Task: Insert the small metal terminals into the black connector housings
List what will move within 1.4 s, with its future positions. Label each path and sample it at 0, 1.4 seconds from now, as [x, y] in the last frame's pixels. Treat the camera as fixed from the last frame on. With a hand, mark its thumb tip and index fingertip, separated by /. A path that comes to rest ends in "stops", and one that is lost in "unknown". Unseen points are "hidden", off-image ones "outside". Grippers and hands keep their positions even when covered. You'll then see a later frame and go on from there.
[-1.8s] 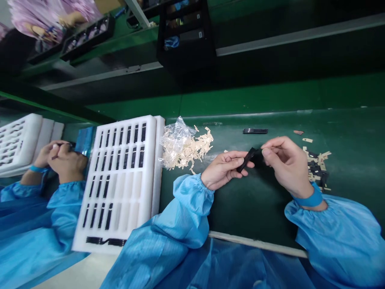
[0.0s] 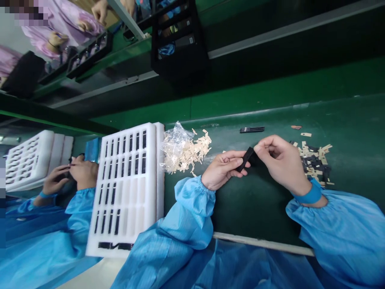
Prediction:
right hand: [258, 145]/[259, 147] [247, 157]/[243, 147]

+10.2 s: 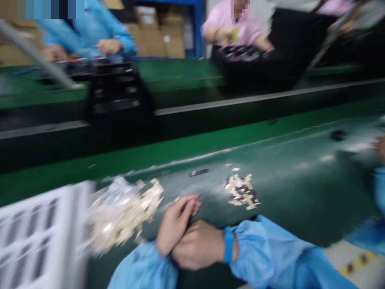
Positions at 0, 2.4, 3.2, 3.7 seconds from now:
right hand: [188, 246]/[189, 235] [173, 254]/[173, 250] [238, 192]/[237, 191] [221, 177]/[221, 176]

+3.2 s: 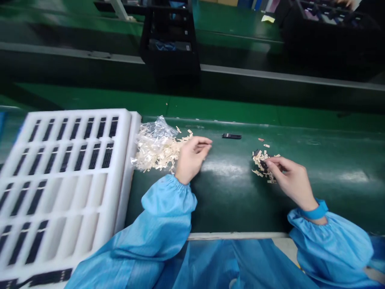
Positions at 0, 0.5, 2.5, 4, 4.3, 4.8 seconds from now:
left hand: [210, 147]/[210, 143] [190, 144]/[198, 141] [231, 173]/[236, 170] [269, 152]/[266, 147] [270, 154]/[271, 155] [269, 153]/[267, 154]
right hand: [269, 164]/[266, 164] [256, 146]/[254, 145] [268, 144]/[267, 149] [276, 151]/[272, 152] [279, 146]/[276, 148] [278, 144]/[275, 147]

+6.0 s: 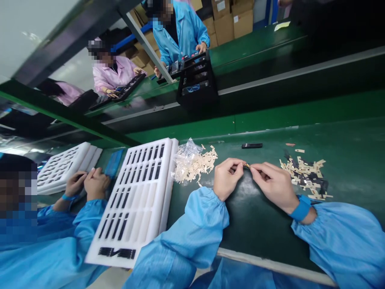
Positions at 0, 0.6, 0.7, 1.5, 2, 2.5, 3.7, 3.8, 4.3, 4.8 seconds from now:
black connector housing: [252, 147] [252, 147] [252, 147] [252, 147] [252, 147] [252, 147] [252, 147] [252, 147] [244, 145] [253, 167]
small flat black terminal: [247, 165] [248, 168] [249, 169] [248, 172] [249, 169] [245, 164] [259, 164] [261, 163] [260, 163] hidden
small amber backing film: hidden hidden hidden hidden [213, 145] [224, 151] hidden hidden hidden hidden
left hand: [241, 163]/[244, 164] [235, 165]/[240, 160] [244, 168]/[246, 165] [246, 174]/[247, 174] [212, 148]/[213, 151] [223, 153]/[225, 155] [233, 151]/[234, 152] [243, 151]/[243, 147] [244, 149]/[240, 149] [252, 171]/[251, 169]
right hand: [253, 170]/[249, 171] [254, 172]/[251, 173] [254, 172]/[251, 173] [252, 174]/[249, 175] [258, 170]/[256, 171] [249, 164]/[245, 161] [266, 160]/[264, 165] [267, 161]/[264, 165] [265, 162]/[263, 164] [258, 169]/[261, 169]

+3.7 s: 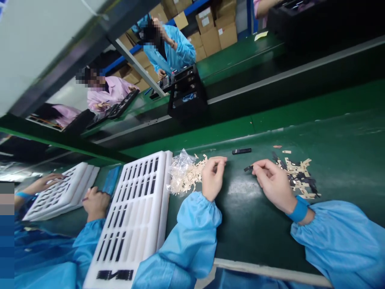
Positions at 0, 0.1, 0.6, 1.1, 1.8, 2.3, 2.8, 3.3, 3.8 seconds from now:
black connector housing: [242, 152] [242, 152] [234, 151] [244, 172] stops
left hand: [223, 158]/[225, 159] [234, 157]/[233, 153] [234, 155]/[231, 155] [243, 176]/[242, 173] [246, 177]/[247, 174] stops
right hand: [254, 165]/[254, 169] [255, 166]/[254, 169] [254, 166]/[253, 168] [248, 173]/[252, 173] stops

